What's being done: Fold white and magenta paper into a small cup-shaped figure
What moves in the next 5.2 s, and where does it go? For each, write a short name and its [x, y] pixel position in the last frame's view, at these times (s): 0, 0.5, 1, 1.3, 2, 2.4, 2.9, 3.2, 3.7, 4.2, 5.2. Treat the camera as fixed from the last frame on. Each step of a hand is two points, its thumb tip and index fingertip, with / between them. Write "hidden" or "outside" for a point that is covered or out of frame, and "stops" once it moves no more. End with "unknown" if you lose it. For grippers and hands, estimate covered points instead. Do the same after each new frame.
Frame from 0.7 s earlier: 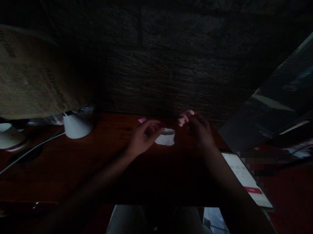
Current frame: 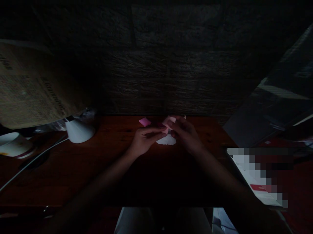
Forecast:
left hand: [165, 135]/[165, 130] [162, 128]/[162, 124] [164, 128]/[166, 127] [166, 127]/[166, 128] [165, 126]/[166, 131] [161, 121]/[167, 130] [162, 122]/[166, 131] [160, 123]/[162, 126] [165, 132]/[163, 124] stops
right hand: [168, 122]/[168, 120] [169, 121]/[169, 118] [168, 121]/[171, 118] [168, 120]/[174, 118] [163, 125]/[166, 119] [165, 127]/[166, 122] [163, 127]/[166, 124] [165, 124]/[167, 121] [164, 123]/[166, 123] [164, 126]/[166, 122] [165, 124]/[165, 125]

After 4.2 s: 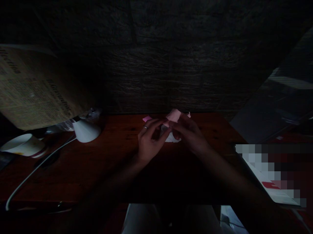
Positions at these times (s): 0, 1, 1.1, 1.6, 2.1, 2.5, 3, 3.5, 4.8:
light pink paper goblet: [173, 117] [172, 117] [172, 117] [171, 117] [171, 125] [170, 124] [167, 121] stops
left hand: [168, 129]/[167, 122] [167, 131]/[169, 124] [168, 131]/[168, 124] [169, 132]/[170, 125] [173, 133]/[169, 128] [170, 131]/[169, 127] [164, 127]/[164, 123] [163, 124]/[162, 122] [164, 124]/[164, 123]
right hand: [168, 123]/[170, 120] [170, 122]/[170, 123] [169, 122]/[169, 123] [171, 121]/[169, 120] [174, 118]/[171, 124] [176, 117]/[173, 123] [174, 118]/[171, 121] [169, 123]/[167, 121] [168, 124]/[166, 122]

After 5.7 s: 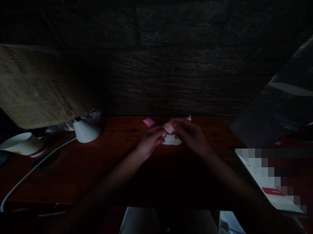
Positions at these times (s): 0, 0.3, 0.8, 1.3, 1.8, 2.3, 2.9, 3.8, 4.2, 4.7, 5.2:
light pink paper goblet: [168, 128] [170, 126] [172, 126] [173, 127] [171, 129] [170, 129] [170, 130] [173, 130] [172, 131] [173, 134] [172, 135]
left hand: [167, 129]/[166, 131] [169, 130]/[167, 129] [174, 134]/[169, 128] [171, 134]/[170, 124] [170, 133]/[172, 128] [169, 133]/[172, 128] [171, 134]/[172, 130] [172, 136]/[174, 130] [173, 139]/[175, 129] [173, 142]/[177, 131] [173, 143]/[175, 134]
right hand: [172, 125]/[169, 122] [174, 122]/[172, 121] [177, 118]/[174, 125] [179, 117]/[177, 131] [177, 119]/[173, 132] [177, 119]/[174, 133] [175, 120]/[172, 133] [176, 118]/[169, 130] [175, 119]/[169, 132] [175, 119]/[168, 133] [172, 121]/[166, 135]

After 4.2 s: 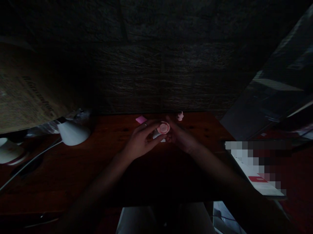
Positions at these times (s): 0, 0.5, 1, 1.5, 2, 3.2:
light pink paper goblet: [164, 128] [165, 130] [163, 132] [164, 132] [163, 131] [160, 123]
left hand: [164, 136]/[166, 125] [165, 139]/[168, 127] [165, 140]/[166, 130] [164, 138]/[168, 132] [165, 136]/[167, 129] [160, 128]/[159, 118]
right hand: [166, 115]/[161, 129] [166, 115]/[160, 130] [163, 118]/[158, 132] [164, 116]/[157, 130] [163, 116]/[158, 132] [168, 119]/[163, 120]

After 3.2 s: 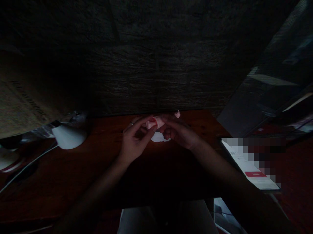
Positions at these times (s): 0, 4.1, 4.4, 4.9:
light pink paper goblet: [155, 123] [191, 111] [176, 110] [161, 120]
left hand: [156, 128]/[154, 118] [155, 129]/[156, 127] [155, 127]/[156, 124] [159, 131]/[158, 125]
right hand: [163, 118]/[159, 120] [187, 110]/[188, 114] [177, 107]/[174, 112] [163, 117]/[163, 122]

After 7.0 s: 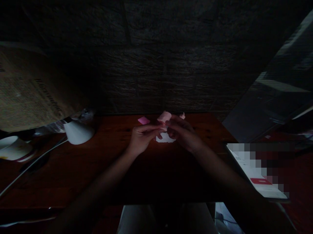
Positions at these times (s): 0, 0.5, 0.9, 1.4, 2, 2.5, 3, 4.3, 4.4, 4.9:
light pink paper goblet: [164, 119] [164, 120] [163, 122] [163, 122] [163, 122] [165, 125] [166, 125] [194, 115] [193, 115] [191, 117]
left hand: [166, 131]/[165, 129] [168, 137]/[166, 126] [167, 136]/[164, 131] [166, 136]/[164, 130] [164, 135]/[163, 131] [166, 137]/[166, 135] [166, 138]/[168, 134] [158, 128]/[160, 124] [157, 127]/[159, 123] [157, 127]/[158, 122]
right hand: [166, 123]/[165, 122] [167, 123]/[165, 123] [165, 125]/[164, 122] [166, 125]/[163, 120] [166, 126]/[163, 120] [168, 122]/[164, 123] [169, 122]/[166, 124] [192, 114]/[193, 113] [192, 116]/[193, 114] [189, 118]/[190, 116]

